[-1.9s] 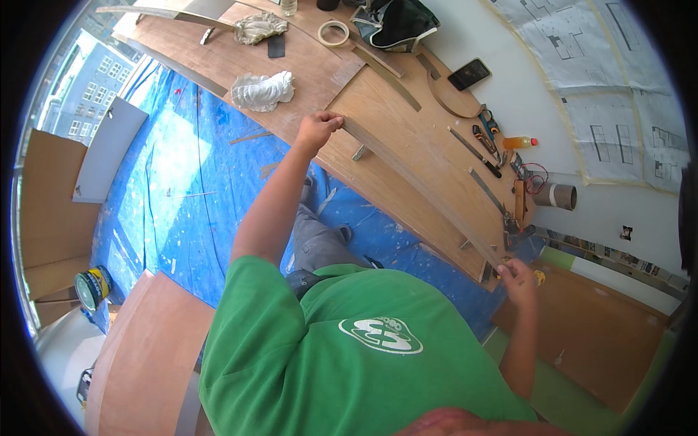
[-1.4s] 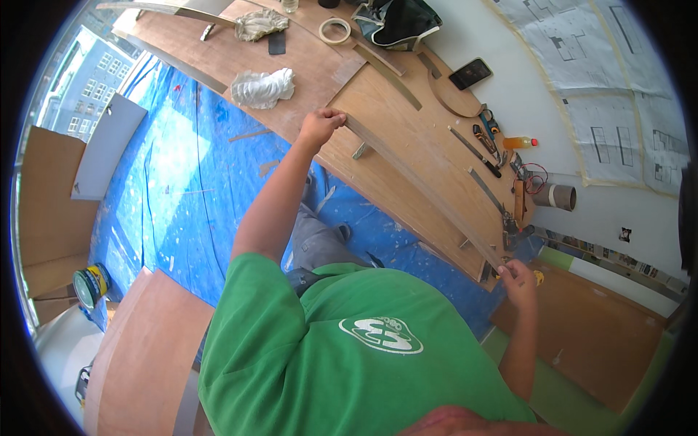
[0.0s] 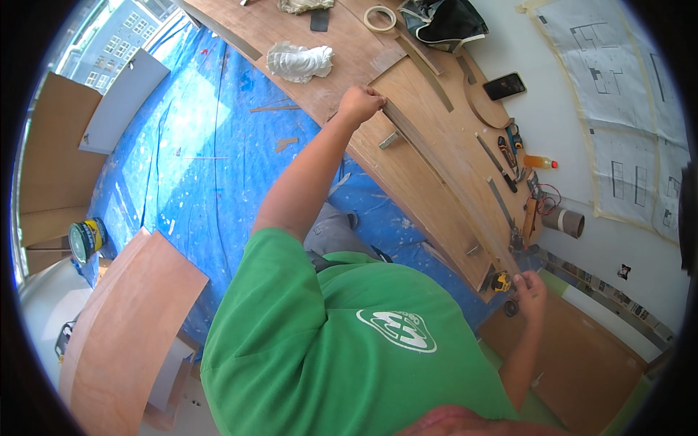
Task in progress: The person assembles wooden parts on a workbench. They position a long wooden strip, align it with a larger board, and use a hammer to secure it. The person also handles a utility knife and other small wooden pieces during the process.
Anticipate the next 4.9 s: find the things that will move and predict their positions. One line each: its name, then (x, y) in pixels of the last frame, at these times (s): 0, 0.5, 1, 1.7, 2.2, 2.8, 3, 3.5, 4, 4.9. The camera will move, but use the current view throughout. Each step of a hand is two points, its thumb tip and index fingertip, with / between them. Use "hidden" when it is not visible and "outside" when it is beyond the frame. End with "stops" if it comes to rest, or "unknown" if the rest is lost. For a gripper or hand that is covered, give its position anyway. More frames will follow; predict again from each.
long thin wood veneer strip: (457, 189) (457, 187) (455, 188) (453, 188) (453, 187) (454, 188) (454, 187) (454, 186) (452, 188) (461, 203)
left hand: (384, 100)/(380, 104) (383, 103)/(380, 105) (381, 104)/(379, 104) (380, 103)/(379, 103) (380, 105)/(379, 105) (380, 103)/(379, 104) (379, 103)/(378, 104) (379, 102)/(379, 105) (378, 116)/(396, 104) (372, 114)/(385, 107)

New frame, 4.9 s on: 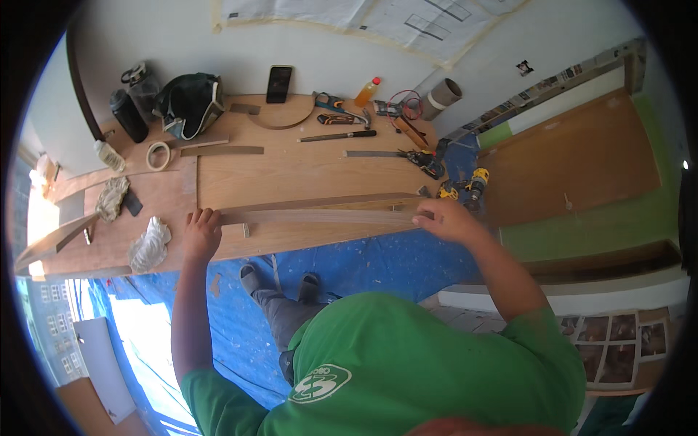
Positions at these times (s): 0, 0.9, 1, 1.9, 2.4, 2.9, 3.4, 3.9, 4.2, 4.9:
long thin wood veneer strip: (325, 217) (327, 219) (328, 219) (318, 215) (318, 213) (322, 218) (328, 223) (327, 219) (327, 218) (341, 217)
left hand: (218, 228)/(218, 214) (222, 225)/(223, 214) (223, 225)/(223, 214) (212, 220)/(205, 208) (214, 215)/(214, 218) (212, 214)/(214, 217) (208, 217)/(209, 219) (215, 221)/(205, 210) (236, 226)/(236, 211) (232, 226)/(233, 214)
right hand: (417, 222)/(423, 218) (423, 224)/(430, 222) (424, 223)/(432, 221) (424, 219)/(432, 216) (425, 217)/(434, 214) (430, 230)/(435, 221) (434, 231)/(440, 225) (430, 223)/(439, 220) (432, 218)/(442, 215) (419, 219)/(429, 218)

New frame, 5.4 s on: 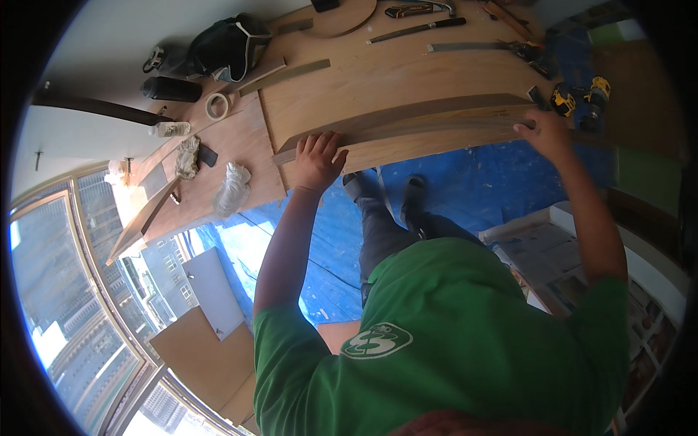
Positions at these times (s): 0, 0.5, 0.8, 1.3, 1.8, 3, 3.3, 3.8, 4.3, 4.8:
long thin wood veneer strip: (420, 126) (422, 125) (424, 123) (423, 121) (425, 120) (432, 122) (445, 118) stops
left hand: (342, 150)/(338, 134) (340, 147)/(338, 135) (339, 146)/(338, 134) (339, 146)/(337, 134) (370, 144)/(367, 124) (396, 139)/(394, 120) (429, 132)/(430, 112) (434, 127)/(435, 112) stops
right hand: (517, 127)/(528, 123) (516, 126)/(528, 123) (514, 125)/(525, 122) (509, 121)/(521, 118) (508, 118)/(521, 118) (506, 121)/(518, 120) (503, 123)/(514, 120) (502, 121)/(512, 118) stops

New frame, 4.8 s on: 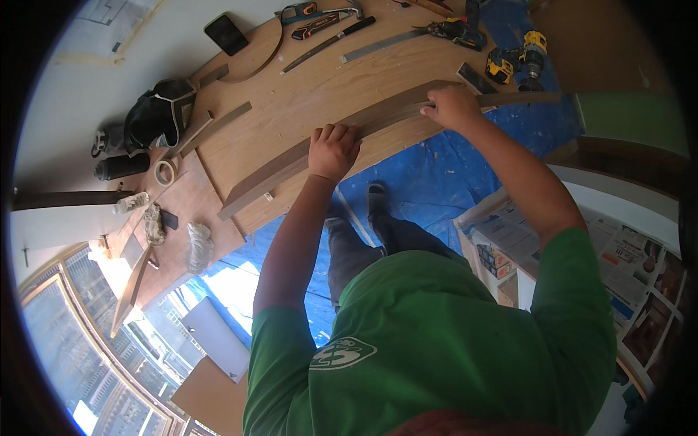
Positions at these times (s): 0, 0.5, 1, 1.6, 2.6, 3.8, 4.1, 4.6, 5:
long thin wood veneer strip: (373, 125) (376, 123) (387, 118) (393, 116) (389, 118) (391, 112) (367, 123) (344, 138) (341, 135)
left hand: (359, 142)/(355, 126) (379, 134)/(375, 116) (380, 130)/(377, 117) (379, 131)/(376, 117) (379, 131)/(375, 117) (374, 129)/(368, 116) (376, 128)/(369, 116) (262, 172)/(238, 171) (228, 207)/(230, 206)
right hand: (426, 111)/(436, 105) (424, 109)/(434, 102) (462, 103)/(465, 92) (479, 89)/(476, 82) (477, 85)/(472, 79) (456, 81)/(452, 81) (461, 80)/(455, 80) (469, 78)/(465, 84) (472, 76)/(466, 83)

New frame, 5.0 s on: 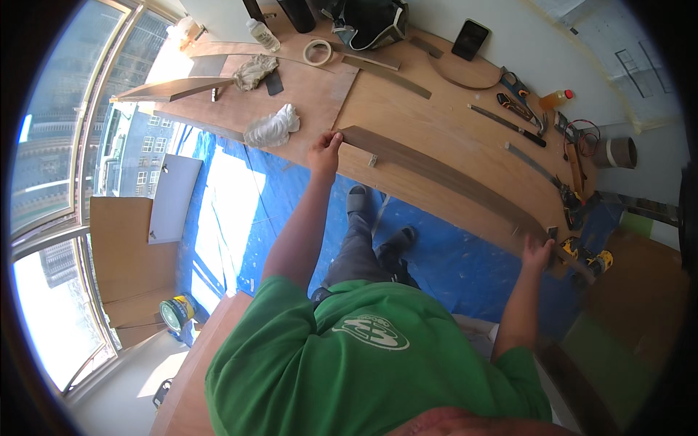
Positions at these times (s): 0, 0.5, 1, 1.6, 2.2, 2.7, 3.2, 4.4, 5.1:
long thin wood veneer strip: (460, 186) (455, 189) (453, 191) (457, 193) (459, 192) (454, 181) (453, 180) (442, 177) (450, 182)
left hand: (338, 134)/(338, 134) (344, 139)/(340, 130) (411, 170)/(413, 165) (427, 183)/(426, 167) (409, 172)/(423, 165) (391, 153)/(406, 149) (392, 153)/(404, 148) (409, 166)/(402, 153) (412, 162)/(405, 153)
right hand: (554, 240)/(543, 239) (536, 238)/(537, 250) (477, 212)/(507, 221) (496, 206)/(512, 217) (531, 222)/(542, 237) (515, 206)/(533, 226) (530, 219)/(538, 230) (447, 178)/(484, 195) (405, 253)/(417, 251)

